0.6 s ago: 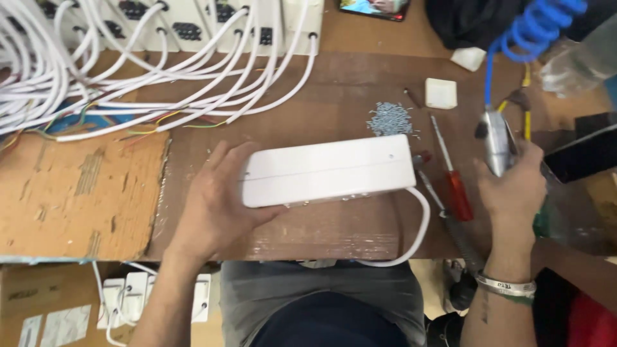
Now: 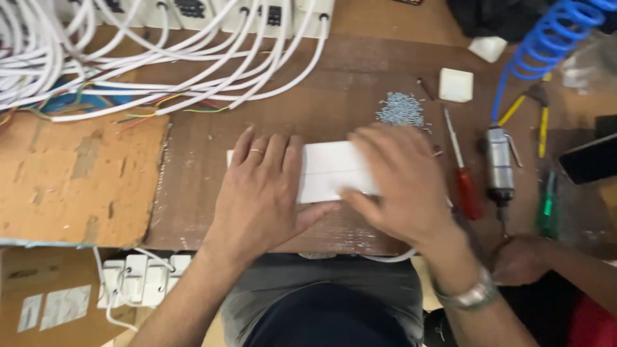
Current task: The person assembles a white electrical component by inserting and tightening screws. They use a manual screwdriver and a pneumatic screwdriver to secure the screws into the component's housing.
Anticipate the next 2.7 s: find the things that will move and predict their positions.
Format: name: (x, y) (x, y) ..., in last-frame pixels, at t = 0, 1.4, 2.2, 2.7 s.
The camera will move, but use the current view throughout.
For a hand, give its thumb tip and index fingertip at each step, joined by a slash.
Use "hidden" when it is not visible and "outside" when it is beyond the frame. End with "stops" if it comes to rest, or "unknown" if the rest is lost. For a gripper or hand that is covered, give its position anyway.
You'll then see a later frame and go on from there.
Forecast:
white electrical box with cable: (326, 172) (340, 163) (353, 173) (353, 173)
silver pneumatic screwdriver with blue coiled hose: (499, 172) outside (577, 174) (572, 184)
left hand: (337, 202)/(292, 139) (366, 193)/(326, 138) (527, 175)/(531, 144) (564, 165)/(511, 149)
right hand: (345, 187)/(363, 131) outside (487, 168)/(479, 165) (476, 184)/(475, 202)

